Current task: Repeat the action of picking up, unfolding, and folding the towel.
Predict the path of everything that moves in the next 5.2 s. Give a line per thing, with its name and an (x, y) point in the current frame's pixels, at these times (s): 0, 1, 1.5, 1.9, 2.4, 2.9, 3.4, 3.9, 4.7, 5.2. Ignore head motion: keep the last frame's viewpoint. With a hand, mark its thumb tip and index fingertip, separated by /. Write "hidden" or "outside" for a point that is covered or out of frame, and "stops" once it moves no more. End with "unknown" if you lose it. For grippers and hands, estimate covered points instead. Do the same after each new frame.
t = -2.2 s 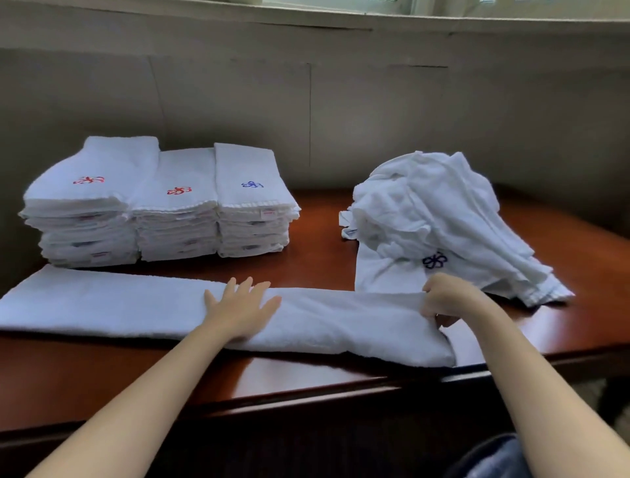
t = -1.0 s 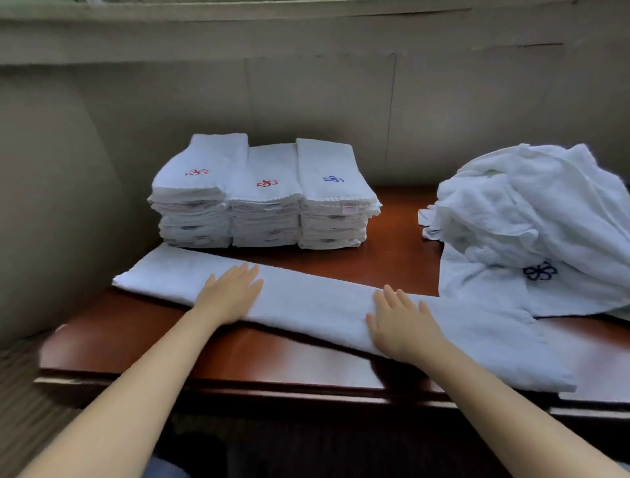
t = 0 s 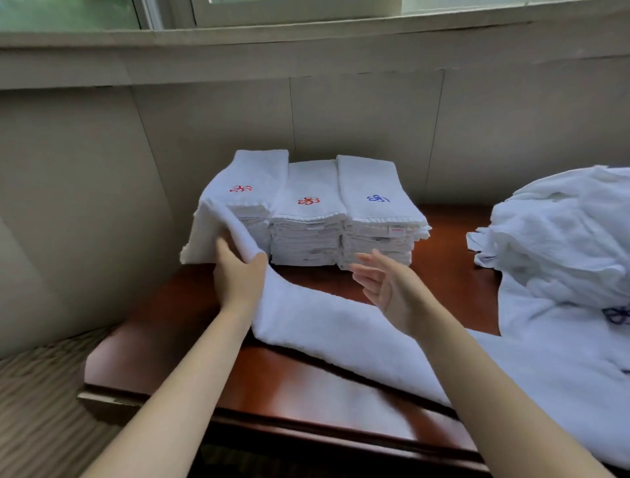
white towel with red flower emblem: (364, 340) (458, 341) (483, 369) (482, 374) (457, 367) (408, 386) (388, 359) (311, 165) (310, 183) (309, 182)
left hand: (258, 251)/(234, 233) (365, 292)/(347, 281) (388, 302)/(354, 296) (399, 345)/(363, 303) (360, 316)/(326, 282) (375, 331)/(350, 287) (353, 310)/(362, 277) (296, 126)/(283, 135) (297, 187)/(294, 181) (329, 234)/(311, 206)
right hand: (365, 253)/(349, 259) (539, 299)/(527, 299) (604, 361)/(594, 360) (616, 387)/(622, 351) (482, 358)/(480, 336) (422, 334)/(421, 303) (418, 334)/(397, 282) (347, 143)/(344, 135) (325, 178)/(324, 178) (352, 214)/(343, 219)

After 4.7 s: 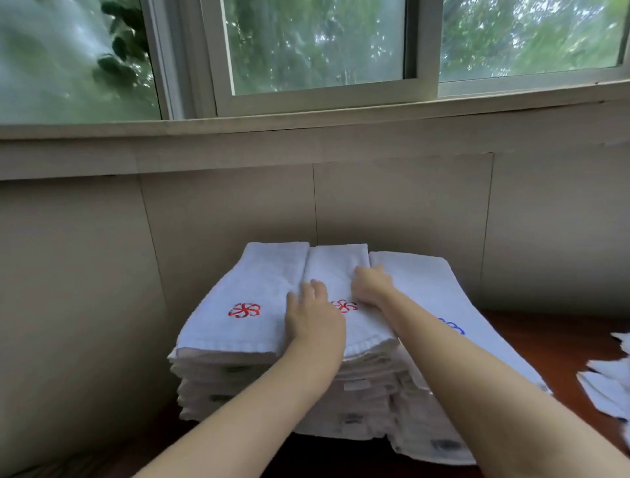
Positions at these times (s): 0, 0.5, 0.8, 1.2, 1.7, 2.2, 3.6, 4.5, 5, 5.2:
white towel with blue flower emblem: hidden hidden outside outside outside outside outside outside (521, 352) (529, 388)
left hand: (324, 308)/(318, 295) (380, 403)/(346, 345) outside/(528, 459) outside outside outside outside outside (198, 244)/(197, 235) (185, 302)/(180, 316)
right hand: (358, 282)/(356, 281) (432, 397)/(409, 394) outside outside outside outside outside (605, 456)/(591, 458) outside outside

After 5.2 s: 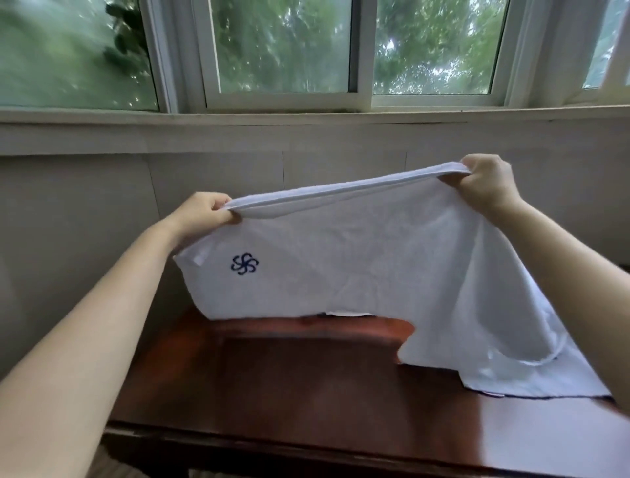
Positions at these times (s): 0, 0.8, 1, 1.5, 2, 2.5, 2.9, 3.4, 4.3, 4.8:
white towel with blue flower emblem: (359, 251) (345, 226) (333, 314) (343, 379) (336, 413) (331, 420) (340, 412) (333, 410) (342, 381) (328, 392)
left hand: (239, 219)/(238, 223) (220, 173)/(231, 169) (218, 321)/(241, 316) (307, 357)/(276, 340) (288, 341)/(276, 335) (248, 341)/(245, 321) (249, 342)/(244, 323) (236, 343)/(236, 335) (229, 339)/(229, 331) (202, 339)/(186, 326)
right hand: (440, 171)/(465, 187) (441, 159)/(445, 173) (431, 325)/(415, 323) (419, 359)/(432, 370) (400, 358)/(419, 374) (437, 365)/(448, 368) (482, 363)/(481, 363) (423, 344)/(406, 322) (442, 342)/(438, 327) (429, 369)/(424, 367)

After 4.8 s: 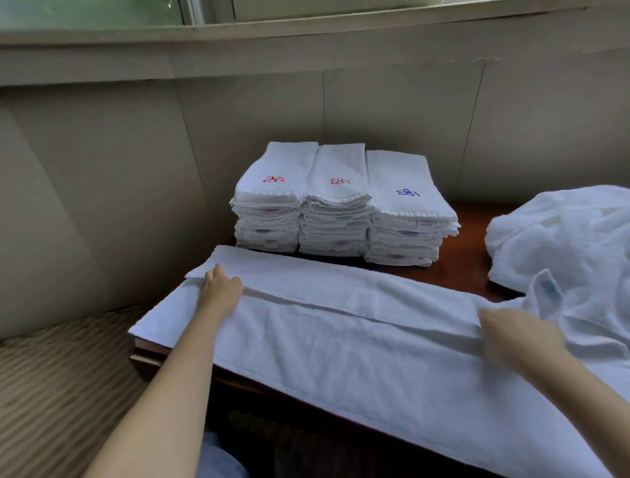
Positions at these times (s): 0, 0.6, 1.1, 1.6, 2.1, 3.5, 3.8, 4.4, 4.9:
white towel with blue flower emblem: (364, 345) (354, 340) (354, 346) (368, 339) (373, 338) (371, 343) (364, 341) (337, 292) (346, 296)
left hand: (231, 278)/(215, 264) (229, 283)/(206, 278) (435, 304)/(429, 286) (538, 257)/(525, 266) (593, 353)/(589, 341) (340, 372)/(347, 321) (321, 406)/(347, 355) (203, 242)/(204, 246) (218, 246)/(209, 244)
right hand: (494, 333)/(487, 330) (483, 321)/(480, 324) (586, 354)/(538, 349) (581, 329)/(554, 311) (597, 293)/(617, 284) (394, 363)/(392, 327) (383, 408)/(379, 385) (445, 272)/(442, 277) (426, 268)/(439, 283)

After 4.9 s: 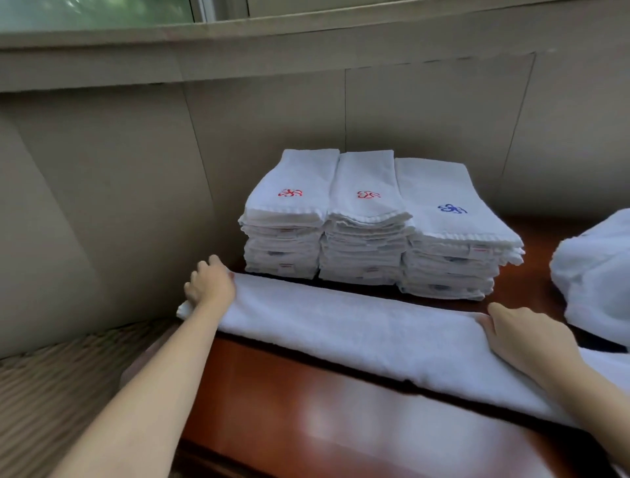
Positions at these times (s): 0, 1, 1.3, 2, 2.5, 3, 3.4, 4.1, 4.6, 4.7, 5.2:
white towel with blue flower emblem: (379, 337) (409, 385) (413, 383) (432, 391) (434, 390) (437, 392) (426, 387) (420, 378) (426, 384) (420, 376) (400, 369)
left hand: (225, 271)/(216, 268) (420, 359)/(411, 330) (425, 350)/(413, 326) (517, 386)/(474, 339) (546, 423)/(503, 352) (544, 448)/(528, 377) (361, 336)/(353, 308) (224, 304)/(192, 312) (241, 312)/(211, 311) (238, 310)/(210, 312) (245, 313)/(221, 307)
right hand: (482, 305)/(500, 326) outside outside outside outside (567, 419)/(557, 384) (453, 369)/(459, 322) (393, 369)/(393, 332) (314, 307)/(322, 294) (300, 307)/(314, 307) (304, 293)/(323, 280)

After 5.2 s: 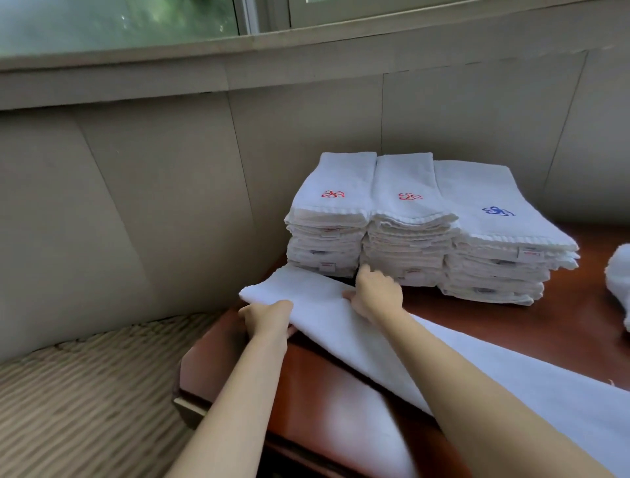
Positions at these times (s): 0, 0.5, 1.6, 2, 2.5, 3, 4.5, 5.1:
white towel with blue flower emblem: (443, 370) (502, 406) (616, 417) outside outside (597, 421) (554, 473) (551, 465)
left hand: (289, 307)/(266, 301) (369, 253)/(373, 241) (542, 326)/(552, 306) (541, 371)/(496, 320) (552, 419)/(484, 354) (495, 377)/(443, 329) (484, 385)/(495, 329) (529, 388)/(476, 314)
right hand: (345, 291)/(363, 279) (433, 263)/(396, 290) outside outside outside outside (617, 412)/(601, 403) (589, 388)/(600, 389)

